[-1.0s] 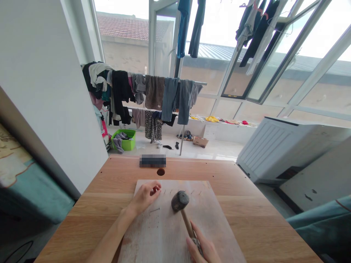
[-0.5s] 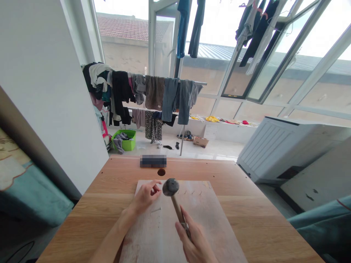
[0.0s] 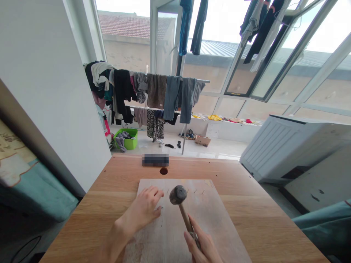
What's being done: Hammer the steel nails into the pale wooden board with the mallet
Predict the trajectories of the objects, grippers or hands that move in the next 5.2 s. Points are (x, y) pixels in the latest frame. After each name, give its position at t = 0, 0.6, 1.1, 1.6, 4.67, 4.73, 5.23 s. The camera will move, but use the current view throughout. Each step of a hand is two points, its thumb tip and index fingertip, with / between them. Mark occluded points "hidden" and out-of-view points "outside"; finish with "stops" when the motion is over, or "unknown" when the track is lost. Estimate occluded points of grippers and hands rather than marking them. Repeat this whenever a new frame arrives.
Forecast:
mallet with black rubber head: (184, 212) (185, 218) (182, 216) (180, 216) (199, 228) stops
steel nail: (160, 208) (154, 191) (152, 192) (154, 191) (160, 190) stops
left hand: (157, 205)/(163, 202) (153, 189)/(156, 190) (151, 191)/(153, 192) (153, 190)/(156, 190) (142, 237)/(146, 221) (142, 228)/(145, 214) (161, 188)/(164, 182)
right hand: (188, 232)/(184, 216) (188, 239)/(185, 224) (186, 238)/(182, 222) (183, 237)/(179, 222) (262, 244)/(253, 233) (255, 233)/(247, 224) (199, 188)/(200, 187)

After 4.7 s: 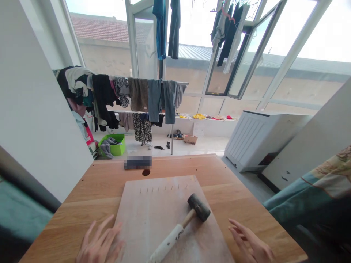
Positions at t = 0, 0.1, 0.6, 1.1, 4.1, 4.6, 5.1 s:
mallet with black rubber head: (185, 221) (185, 221) (185, 221) (185, 221) (185, 221) (188, 216) (192, 209)
steel nail: hidden hidden hidden hidden (128, 198) (131, 190) (156, 187)
left hand: (121, 241)/(125, 224) (121, 232)/(124, 217) (142, 189)/(146, 183) (150, 189)/(154, 182) (99, 233)/(103, 226) (127, 196)/(133, 193) (156, 189)/(159, 188)
right hand: (229, 224)/(224, 216) (224, 215)/(219, 210) (178, 184)/(179, 183) unknown

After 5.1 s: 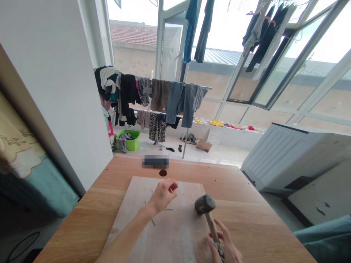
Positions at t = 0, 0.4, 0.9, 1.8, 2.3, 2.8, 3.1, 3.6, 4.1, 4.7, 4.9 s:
mallet with black rubber head: (210, 220) (209, 221) (209, 221) (209, 204) (208, 211) stops
steel nail: (175, 189) (188, 191) (190, 194) stops
steel nail: (163, 202) (163, 202) (163, 202) (163, 202) (163, 202) (163, 202) (166, 203) (177, 192) (183, 191) stops
left hand: (174, 191)/(178, 191) (191, 190)/(192, 191) (190, 196)/(193, 195) (190, 196)/(193, 191) (189, 198)/(192, 189) (163, 205)/(166, 202) (160, 210)/(163, 209) (173, 195)/(177, 198) (181, 192)/(185, 196) (182, 193)/(186, 188) (182, 193)/(185, 188)
right hand: (212, 237)/(214, 220) (210, 238)/(208, 225) (207, 237)/(205, 227) (206, 214)/(203, 208) (204, 218)/(203, 216) (204, 219)/(203, 220) (204, 219)/(204, 218) (203, 218)/(202, 219) (203, 218)/(202, 216) (203, 218)/(202, 216) (204, 218)/(203, 222)

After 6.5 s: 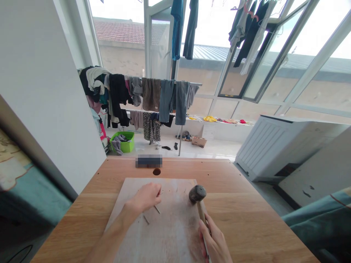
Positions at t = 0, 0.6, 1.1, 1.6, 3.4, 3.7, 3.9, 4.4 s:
mallet with black rubber head: (201, 211) (201, 212) (202, 210) (182, 199) hidden hidden hidden (179, 203)
steel nail: (160, 195) (167, 188) stops
steel nail: (157, 210) (157, 210) (157, 210) (157, 210) (162, 188) stops
left hand: (155, 197)/(159, 199) (166, 190)/(168, 194) (169, 191)/(172, 186) (169, 190)/(173, 185) (159, 190)/(161, 193) (160, 189)/(163, 193) (162, 188)/(166, 186) (163, 189)/(165, 185)
right hand: (196, 219)/(195, 218) (197, 218)/(197, 223) (197, 218)/(195, 221) (179, 208)/(177, 201) unknown

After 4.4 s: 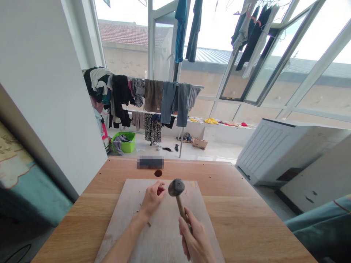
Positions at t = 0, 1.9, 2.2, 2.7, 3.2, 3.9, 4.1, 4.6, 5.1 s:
mallet with black rubber head: (181, 206) hidden hidden hidden (181, 223) (173, 209) (171, 220) stops
steel nail: (141, 208) (141, 208) (141, 208) (141, 208) (141, 208) (141, 208) (141, 208) (144, 204) (146, 201)
left hand: (165, 191)/(166, 187) (157, 189)/(157, 190) (156, 189)/(156, 190) (157, 189)/(156, 190) (156, 191)/(158, 187) (156, 192)/(158, 183) (148, 188)/(147, 189) (142, 205)/(149, 203) (139, 205)/(149, 203)

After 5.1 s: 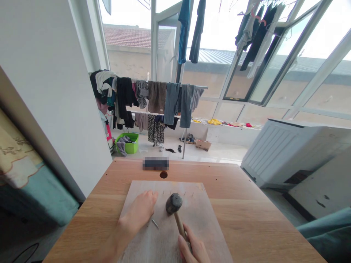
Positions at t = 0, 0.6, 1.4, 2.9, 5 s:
mallet with black rubber head: (178, 221) (178, 221) (164, 203) (175, 222) (165, 209)
steel nail: (154, 203) (157, 191) (154, 192) (156, 194) hidden
steel nail: (155, 224) (155, 224) (155, 224) (151, 191) (150, 194)
steel nail: (147, 214) (147, 214) (147, 214) (147, 214) (135, 193)
left hand: (146, 207)/(155, 205) (157, 192)/(158, 189) (155, 194)/(159, 189) (150, 192)/(152, 192) (145, 192)/(146, 193)
right hand: (180, 234)/(176, 225) (180, 234)/(174, 226) (160, 209)/(159, 206) (174, 235)/(173, 225) (162, 217)/(161, 212)

